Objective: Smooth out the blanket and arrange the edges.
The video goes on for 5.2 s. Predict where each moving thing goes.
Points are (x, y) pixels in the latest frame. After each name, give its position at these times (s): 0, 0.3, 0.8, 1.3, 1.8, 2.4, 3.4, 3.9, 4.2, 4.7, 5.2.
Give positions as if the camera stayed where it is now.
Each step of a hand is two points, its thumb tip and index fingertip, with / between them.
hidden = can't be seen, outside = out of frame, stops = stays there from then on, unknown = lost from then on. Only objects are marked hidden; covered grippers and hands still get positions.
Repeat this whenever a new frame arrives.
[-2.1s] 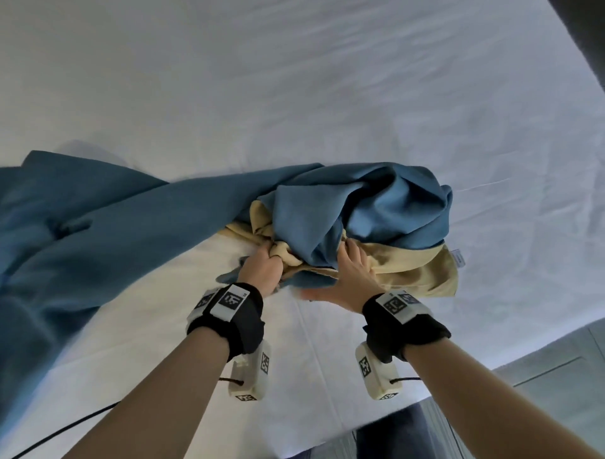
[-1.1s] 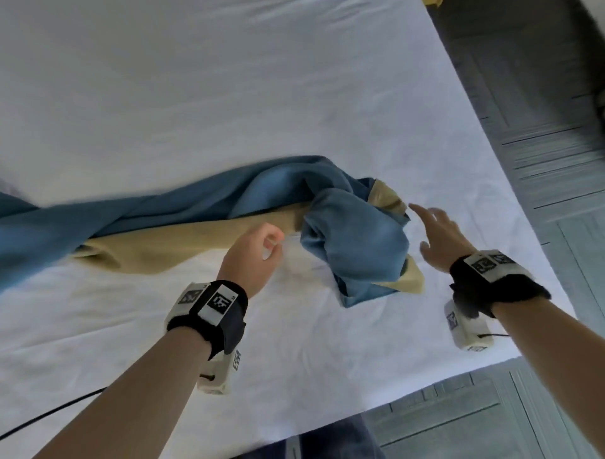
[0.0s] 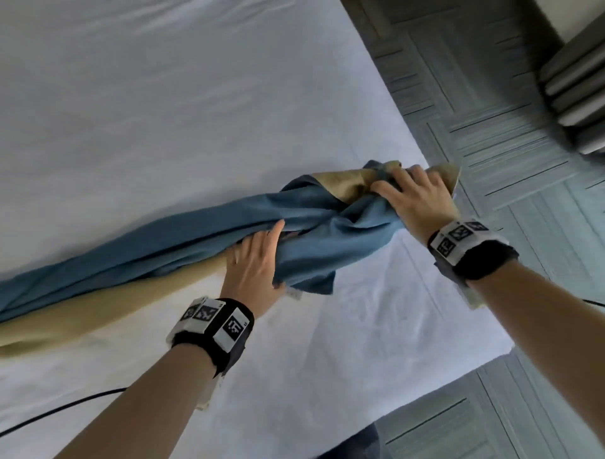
blue blanket with tan underside: (170, 244) (235, 213) (254, 214) (262, 204) (272, 200) (293, 197) (127, 275) outside outside outside outside
left hand: (284, 285)/(279, 222) (335, 245)/(332, 195) (336, 226)/(336, 189) (342, 218)/(341, 182) (353, 211)/(344, 161) (348, 189)/(351, 169) (199, 290)/(189, 261) (7, 458)/(1, 434) outside outside outside
right hand: (397, 200)/(382, 187) (449, 153)/(427, 135) (365, 265)/(355, 220) (485, 183)/(484, 173) (417, 193)/(449, 153) (516, 105)/(513, 103) (268, 244)/(237, 215) (68, 373)/(31, 350) (68, 381)/(20, 366) (28, 361)/(25, 349) outside

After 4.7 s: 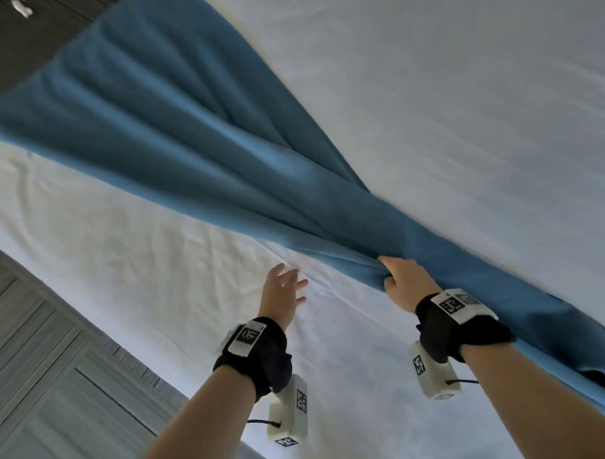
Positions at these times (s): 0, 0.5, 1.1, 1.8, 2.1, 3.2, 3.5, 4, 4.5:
blue blanket with tan underside: (354, 227) (323, 234) (292, 218) (298, 217) (299, 218) (455, 282) (502, 298) (505, 297) (512, 337)
left hand: (293, 274)/(288, 264) (297, 273)/(290, 269) (315, 253)/(312, 245) (310, 293)/(304, 297) (295, 330)/(298, 333) (554, 425)/(544, 398) (582, 406)/(593, 405) outside/(603, 418) outside
right hand: (388, 276)/(376, 260) (399, 236)/(379, 224) (373, 230)/(371, 216) (405, 217)/(407, 194) (439, 207)/(451, 170) outside outside outside outside

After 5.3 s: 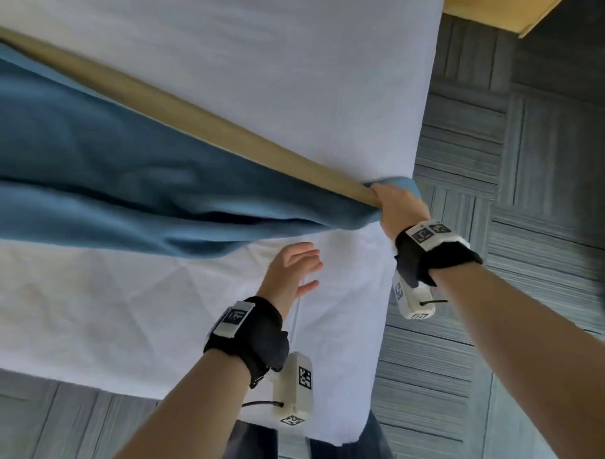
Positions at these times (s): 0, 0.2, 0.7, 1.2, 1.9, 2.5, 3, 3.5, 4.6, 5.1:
blue blanket with tan underside: (104, 170) (118, 150) (132, 167) (206, 174) (230, 217) (266, 218) (306, 197) (315, 193) (278, 164) (295, 169)
left hand: (317, 256)/(316, 247) (303, 260)/(304, 252) (315, 240)/(328, 235) (373, 226)/(368, 223) (377, 282)/(385, 289) (393, 261)/(383, 268) (417, 289)/(398, 296) (441, 346)/(449, 350) (383, 268)/(364, 240) (387, 238)/(351, 258)
right hand: (387, 208)/(370, 193) (420, 165)/(412, 156) (415, 222)/(397, 205) (415, 237)/(392, 232) (424, 257)/(418, 254) (444, 226)/(421, 232) (461, 185)/(438, 190) (484, 137)/(474, 138) (406, 171)/(395, 167) (410, 164)/(408, 161)

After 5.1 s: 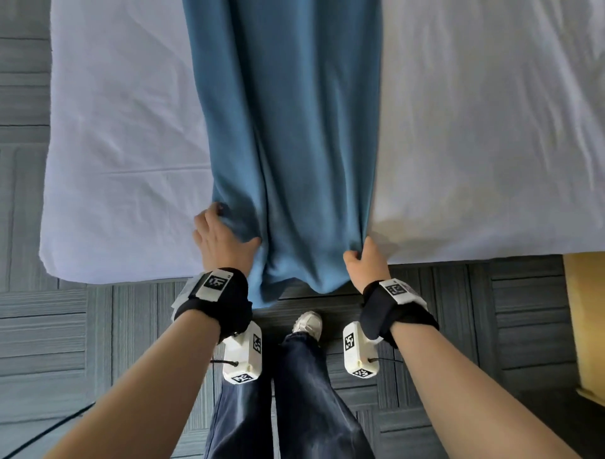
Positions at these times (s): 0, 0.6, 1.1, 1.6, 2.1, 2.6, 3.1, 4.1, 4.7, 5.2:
blue blanket with tan underside: (293, 118) (280, 111) (279, 122) (257, 103) (261, 110) (249, 119) (254, 110) (227, 46) (233, 45) outside
left hand: (257, 241)/(225, 208) (229, 225)/(232, 220) (193, 222)/(190, 235) (138, 254)/(130, 259) (128, 266)/(120, 269) (52, 225)/(73, 233) (73, 222)/(83, 230) (71, 157)/(81, 161) (83, 111)/(93, 115) (62, 30)/(57, 36)
right hand: (350, 252)/(354, 251) (341, 251)/(345, 249) (370, 229)/(366, 237) (394, 252)/(398, 255) (416, 260)/(421, 257) (447, 215)/(445, 229) (438, 218)/(435, 229) (269, 194)/(287, 161) (261, 157)/(277, 126) (146, 102)/(196, 87)

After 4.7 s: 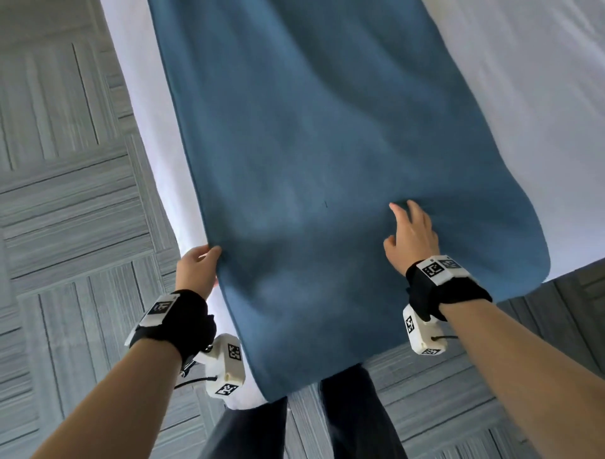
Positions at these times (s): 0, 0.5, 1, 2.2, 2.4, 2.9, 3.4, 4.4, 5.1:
blue blanket with tan underside: (321, 142) (277, 94) (258, 72) outside (255, 3) (297, 38) (333, 49) (323, 42) outside
left hand: (218, 246)/(219, 244) (180, 180)/(178, 187) (183, 141)/(181, 144) outside/(129, 23) outside outside outside outside outside
right hand: (393, 237)/(395, 204) (273, 220)/(309, 192) (269, 209)/(306, 185) (233, 67)/(259, 57) (269, 73)/(298, 62) (389, 102)/(418, 95) (441, 95)/(462, 86) (393, 75)/(420, 69) (201, 20)/(221, 9)

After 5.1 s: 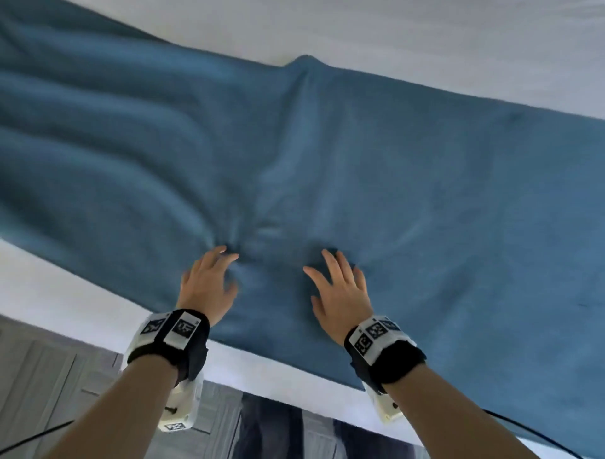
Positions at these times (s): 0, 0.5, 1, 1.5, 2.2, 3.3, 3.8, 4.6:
blue blanket with tan underside: (284, 208) (195, 191) (167, 192) (174, 191) (219, 158) (218, 129) (185, 110) (149, 145)
left hand: (231, 284)/(235, 256) (138, 322)/(160, 288) (46, 295)/(56, 291) (34, 285)/(56, 285) (173, 87)/(178, 91) (161, 42)/(173, 42) (142, 22)/(145, 18) (56, 191)/(62, 189)
right hand: (312, 296)/(305, 264) (195, 340)/(194, 311) (166, 325)/(167, 318) (129, 315)/(143, 305) (295, 93)/(283, 98) (305, 73)/(306, 71) (260, 49)/(256, 44) (149, 191)/(131, 189)

